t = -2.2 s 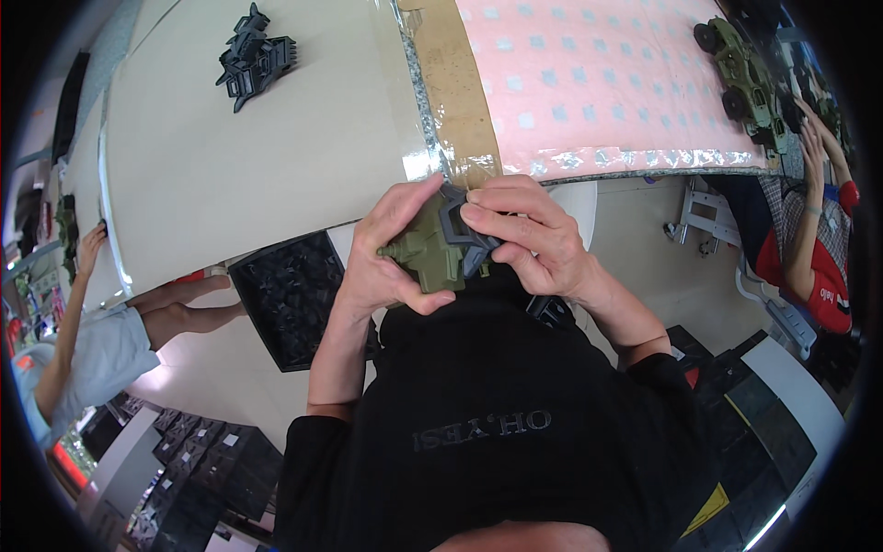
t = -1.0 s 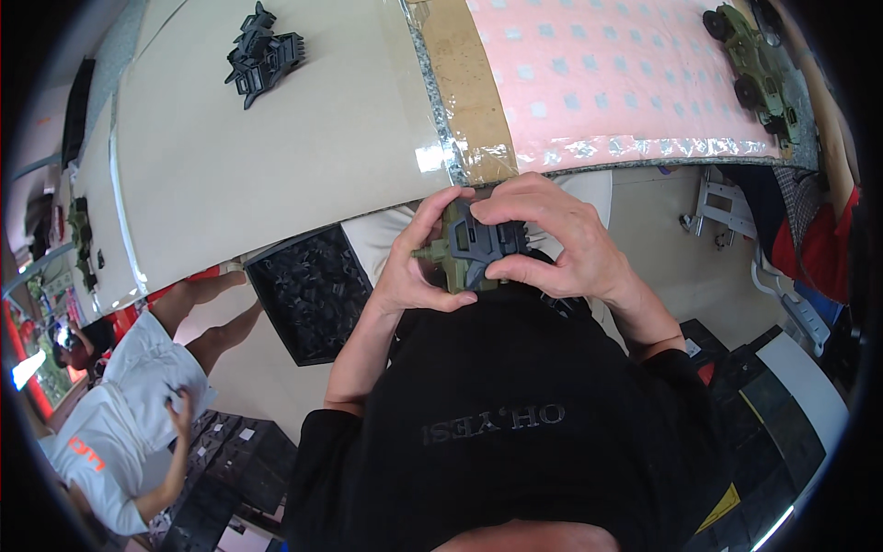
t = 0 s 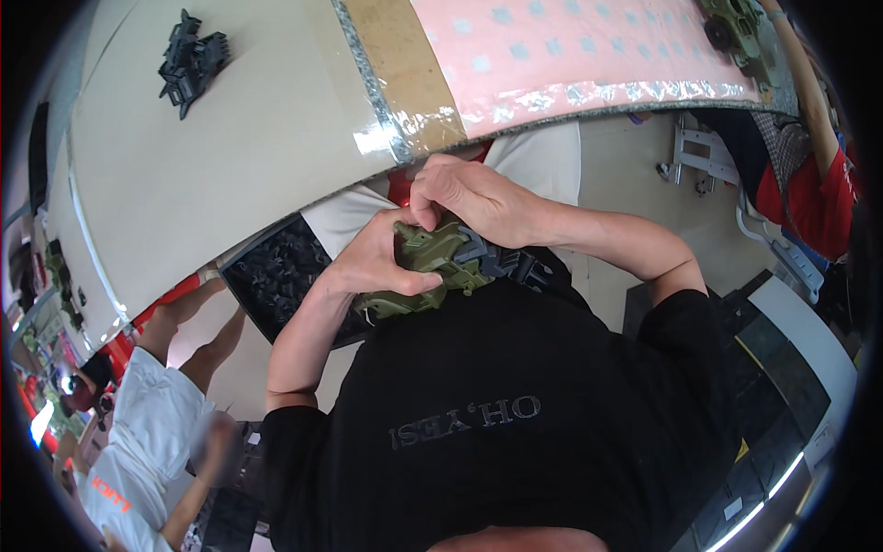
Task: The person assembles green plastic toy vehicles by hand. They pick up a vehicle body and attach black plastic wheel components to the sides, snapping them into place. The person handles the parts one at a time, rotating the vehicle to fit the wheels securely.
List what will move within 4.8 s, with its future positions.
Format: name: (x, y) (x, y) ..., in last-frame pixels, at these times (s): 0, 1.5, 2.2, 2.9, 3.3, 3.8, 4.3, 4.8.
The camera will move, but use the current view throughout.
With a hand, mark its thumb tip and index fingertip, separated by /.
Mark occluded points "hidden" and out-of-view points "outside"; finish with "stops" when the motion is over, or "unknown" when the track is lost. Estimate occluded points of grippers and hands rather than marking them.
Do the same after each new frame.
green toy vehicle: (421, 265) (417, 229) (408, 254) (390, 222) (373, 231) (370, 177) (395, 216) (410, 234)
black plastic bumper: (476, 251) (500, 241) (511, 241) (480, 226) (343, 208) (308, 192) (324, 167) (363, 155)
left hand: (435, 280)/(442, 237) (464, 257)/(469, 244) (482, 266)/(504, 270) (449, 262)/(446, 238) (333, 277)/(293, 142) (292, 238)/(317, 142) (272, 187)/(335, 132) (287, 161)/(361, 118)
right hand: (425, 186)/(438, 219) (530, 143)/(446, 192) (534, 171)/(475, 233) (546, 115)/(433, 166) (411, 279)/(377, 174) (427, 205)/(368, 178) (414, 191)/(399, 141) (390, 252)/(363, 138)

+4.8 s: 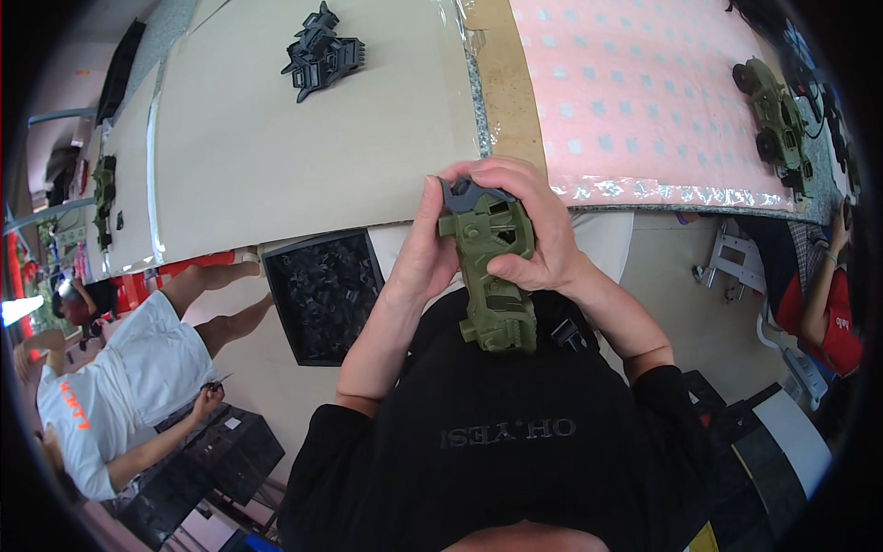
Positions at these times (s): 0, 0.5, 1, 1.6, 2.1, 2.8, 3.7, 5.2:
green toy vehicle: (491, 269) (489, 284) (442, 232) (346, 182) (236, 146) (216, 118) (218, 91) hidden
black plastic bumper: (472, 193) (465, 225) (406, 178) (317, 123) (232, 104) (239, 77) (217, 46) hidden
left hand: (405, 176)/(469, 161) (425, 248)/(460, 201) (449, 280)/(433, 198) (385, 202)/(310, 152) (258, 153)/(209, 142) (219, 159)/(180, 144) (209, 117)/(207, 121) (360, 76)/(317, 22)
right hand: (475, 279)/(481, 179) (465, 315)/(489, 210) (487, 303)/(501, 148) (507, 181)/(527, 121) (517, 161)/(518, 130) (525, 165)/(520, 148) (522, 168)/(519, 155) (500, 165)/(499, 153)

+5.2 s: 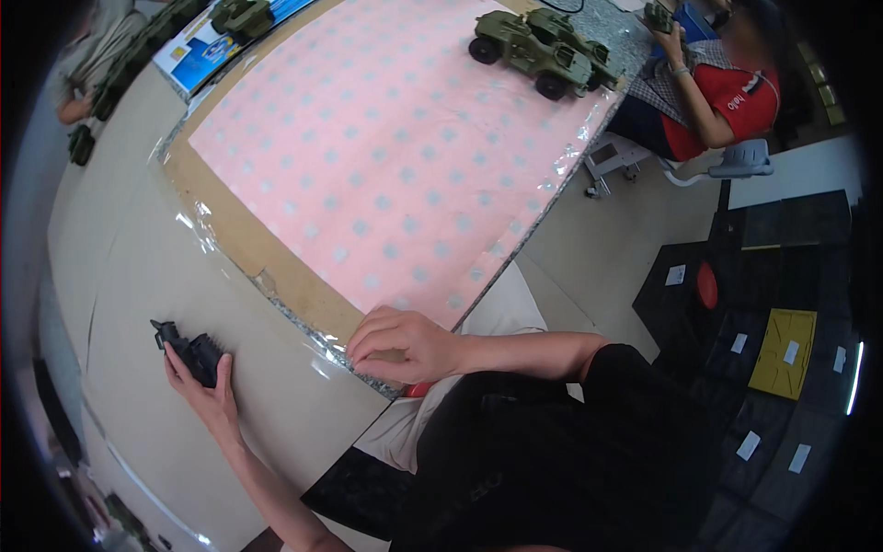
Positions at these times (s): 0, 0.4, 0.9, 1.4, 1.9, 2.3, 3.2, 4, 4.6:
green toy vehicle: (541, 52) (548, 51) (391, 197) (298, 458) (311, 456) (317, 422) (385, 398) (374, 479) (428, 451)
black plastic bumper: hidden hidden (195, 346) (195, 346) (198, 325) (239, 299) (414, 373) (401, 237) (416, 236)
left hand: (226, 356)/(164, 341) (242, 353)/(186, 341) (351, 384)/(269, 358) (282, 507)/(268, 420) (303, 500)/(279, 413) (253, 461)/(268, 380) (454, 428)/(323, 362) (413, 515)/(304, 448) (473, 476)/(364, 423)
right hand: (365, 369)/(358, 362) (551, 71)/(591, 38) (457, 243)/(442, 165) (308, 399)/(271, 345) (180, 315)/(192, 290) (229, 240)/(219, 253) (424, 398)/(343, 372) (372, 233)/(377, 180) (417, 247)/(399, 179)

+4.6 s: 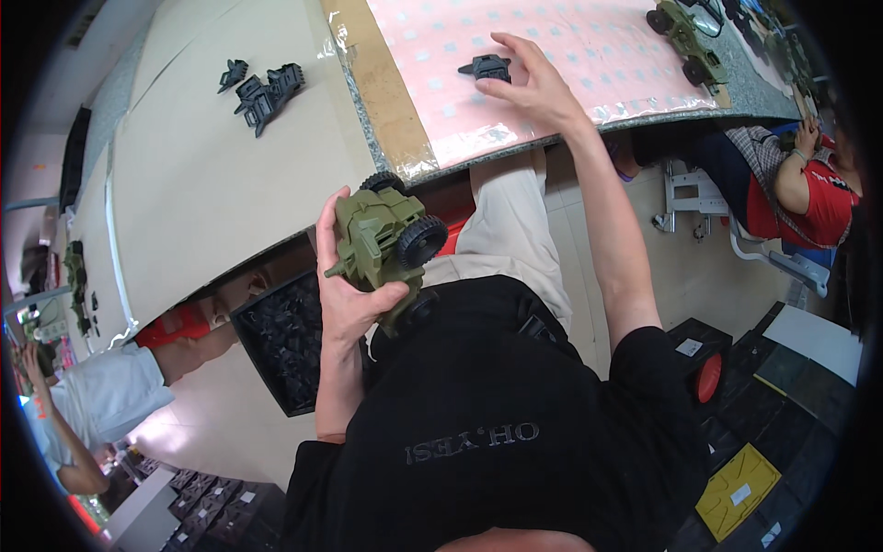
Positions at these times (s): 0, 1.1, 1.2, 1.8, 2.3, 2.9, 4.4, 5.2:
green toy vehicle: (384, 248) (391, 217) (390, 219) (393, 222) (395, 216) (384, 255) stops
black plastic bumper: (487, 68) (417, 169) (414, 173) (408, 188) (412, 183) (413, 171) stops
left hand: (410, 289)/(344, 191) (426, 255)/(369, 176) (425, 258)/(369, 177) (427, 261)/(376, 175) (432, 253)/(380, 167) (403, 208)/(408, 193) (398, 192)/(412, 194) (406, 205)/(412, 196)
right hand: (483, 87)/(495, 36) (452, 195)/(408, 145) (449, 199)/(405, 153) (440, 220)/(403, 177) (446, 205)/(412, 175) (439, 174)/(417, 162) (447, 173)/(423, 159) (447, 184)/(423, 160)

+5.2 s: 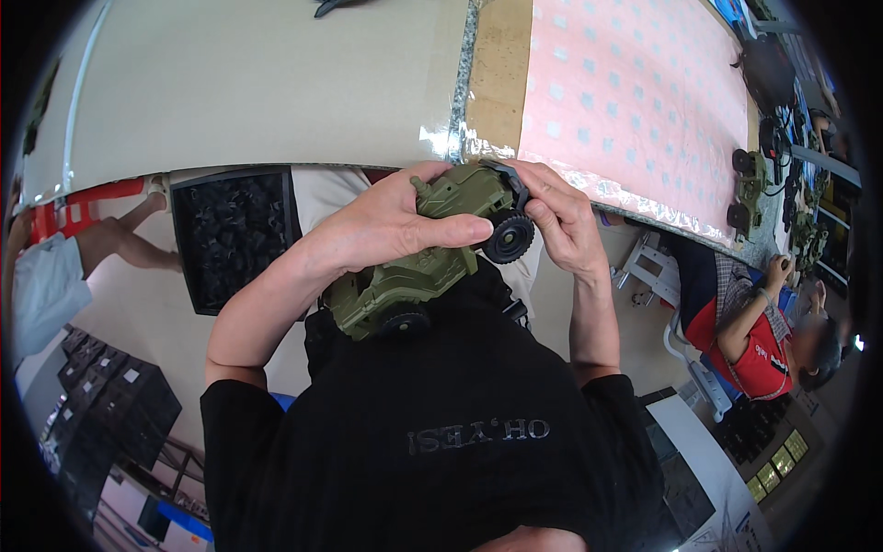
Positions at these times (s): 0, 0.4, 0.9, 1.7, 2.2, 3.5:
green toy vehicle: (421, 251) (429, 236) (450, 253) (426, 271) (418, 259) (404, 295)
black plastic bumper: (506, 179) (498, 200) (493, 268) (466, 289) (442, 262) hidden
left hand: (494, 229)/(474, 192) (471, 264)/(470, 172) (453, 297)/(490, 210) (437, 311)/(473, 237) (420, 300)/(450, 213) (430, 325)/(467, 229)
right hand: (520, 206)/(508, 164) (508, 227)/(507, 180) (526, 202)/(514, 234) (490, 226)/(462, 235) (510, 193)/(455, 183) (449, 271)/(443, 285)

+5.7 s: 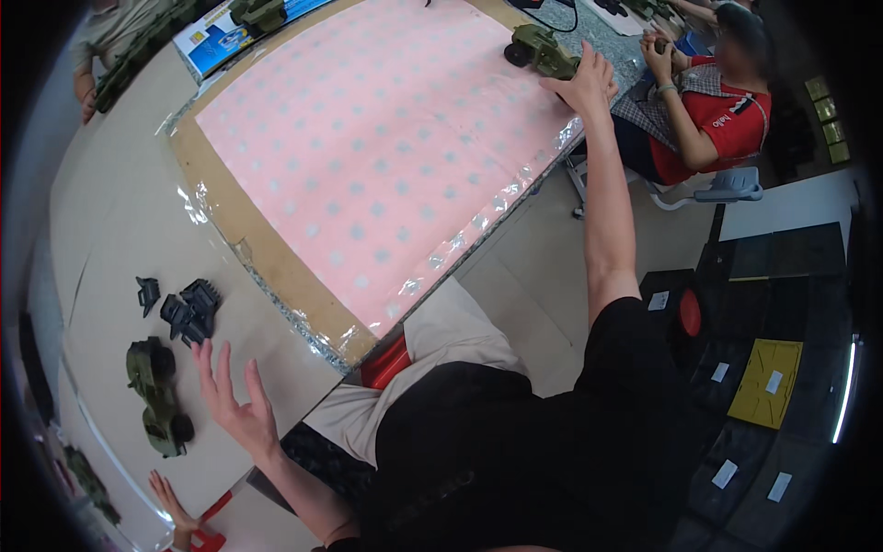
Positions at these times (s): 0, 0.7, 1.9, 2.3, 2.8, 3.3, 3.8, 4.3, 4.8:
green toy vehicle: (552, 58) (310, 336) (328, 395) (356, 395) (348, 397) (340, 401) (308, 400) (345, 406) (379, 407)
black plastic bumper: (201, 297) (201, 297) (230, 251) (328, 328) (308, 305) (287, 301) (246, 352) (295, 361) (343, 354)
left hand: (246, 363)/(224, 344) (338, 381)/(235, 354) (281, 393)/(268, 362) (330, 379)/(297, 340) (304, 388)/(294, 341) (283, 385)/(302, 347) (252, 382)/(275, 349) (291, 384)/(313, 348) (298, 391)/(326, 355)
right hand: (543, 83)/(576, 47) (373, 353)/(358, 271) (253, 237)/(254, 221) (372, 347)/(358, 320) (331, 308)/(296, 276) (312, 285)/(299, 296) (275, 345)/(245, 332) (349, 405)/(284, 345) (386, 388)/(336, 336)

